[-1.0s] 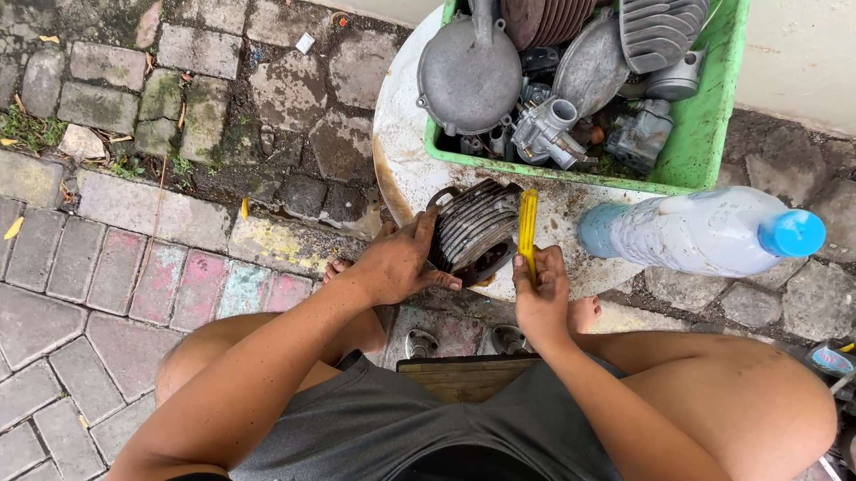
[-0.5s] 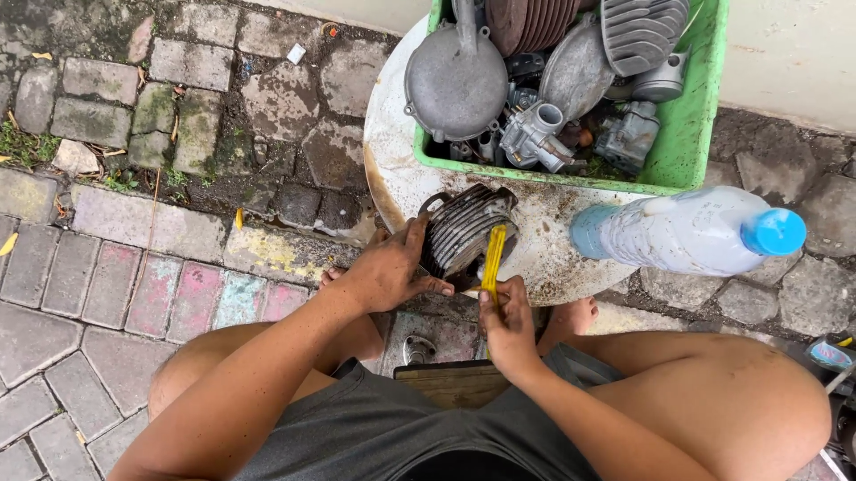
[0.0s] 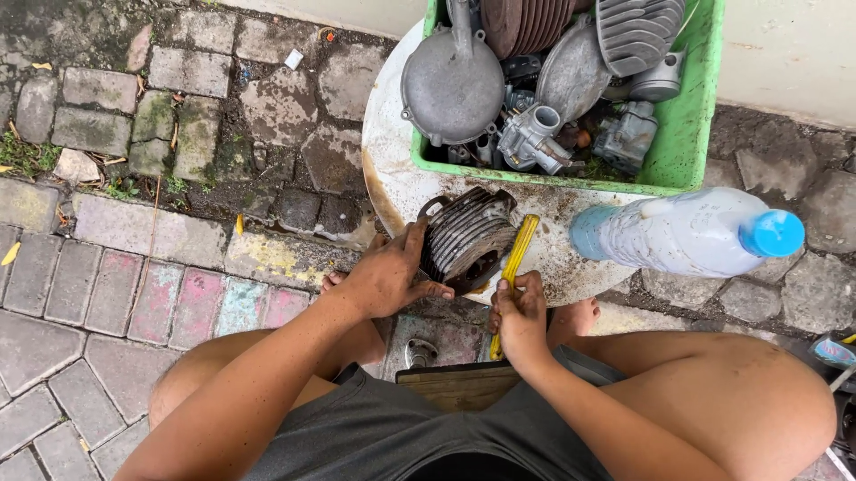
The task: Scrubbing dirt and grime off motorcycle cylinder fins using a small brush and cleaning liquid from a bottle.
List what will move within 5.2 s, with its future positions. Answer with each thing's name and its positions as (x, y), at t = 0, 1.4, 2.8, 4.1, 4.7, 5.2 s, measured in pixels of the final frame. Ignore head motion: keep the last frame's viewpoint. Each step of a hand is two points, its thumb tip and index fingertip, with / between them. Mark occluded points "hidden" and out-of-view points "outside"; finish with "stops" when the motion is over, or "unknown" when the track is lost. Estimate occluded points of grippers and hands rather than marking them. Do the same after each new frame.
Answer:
dirty finned motorcycle cylinder: (468, 238) (474, 257) (461, 262) (445, 255) stops
small yellow brush: (511, 278) (543, 272) (522, 290) (516, 296) (506, 289) (505, 286)
left hand: (447, 288)/(427, 217) (450, 310)/(435, 246) (437, 303)/(442, 237) (427, 292)/(418, 224) (427, 280)/(413, 214) (431, 284)/(417, 218)
right hand: (506, 284)/(508, 285) (544, 290)/(539, 279) (516, 302)/(514, 299) (517, 313)/(521, 311) (508, 302)/(504, 297) (515, 303)/(514, 297)

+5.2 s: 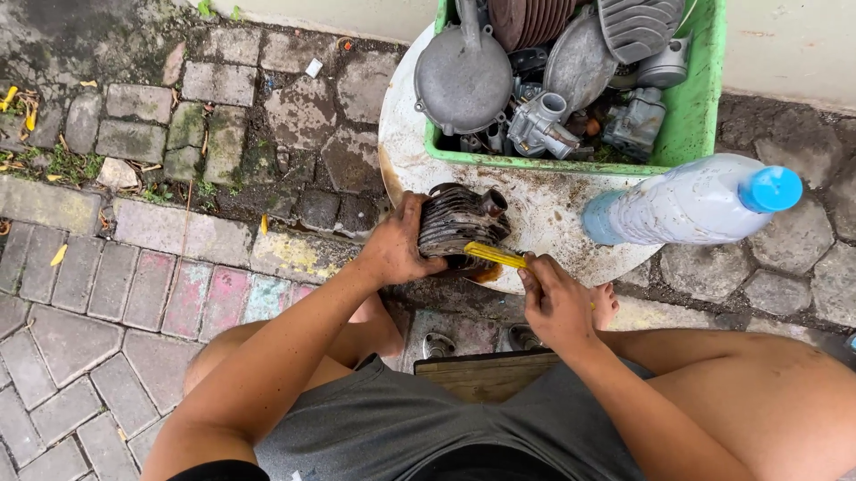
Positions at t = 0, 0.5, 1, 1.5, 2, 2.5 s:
dirty finned motorcycle cylinder: (460, 227) (461, 224) (464, 222) (460, 218) (467, 224) (480, 224)
small yellow brush: (516, 262) (519, 273) (525, 284) (521, 278) (523, 276) (549, 274)
left hand: (444, 261)/(429, 199) (444, 256)/(427, 195) (446, 257)/(429, 194) (443, 250)/(419, 192) (451, 261)/(431, 197) (473, 253)/(442, 194)
right hand: (526, 277)/(526, 273) (524, 290)/(517, 277) (530, 302)/(521, 287) (520, 292)/(514, 286) (519, 293)/(511, 279) (559, 289)/(533, 267)

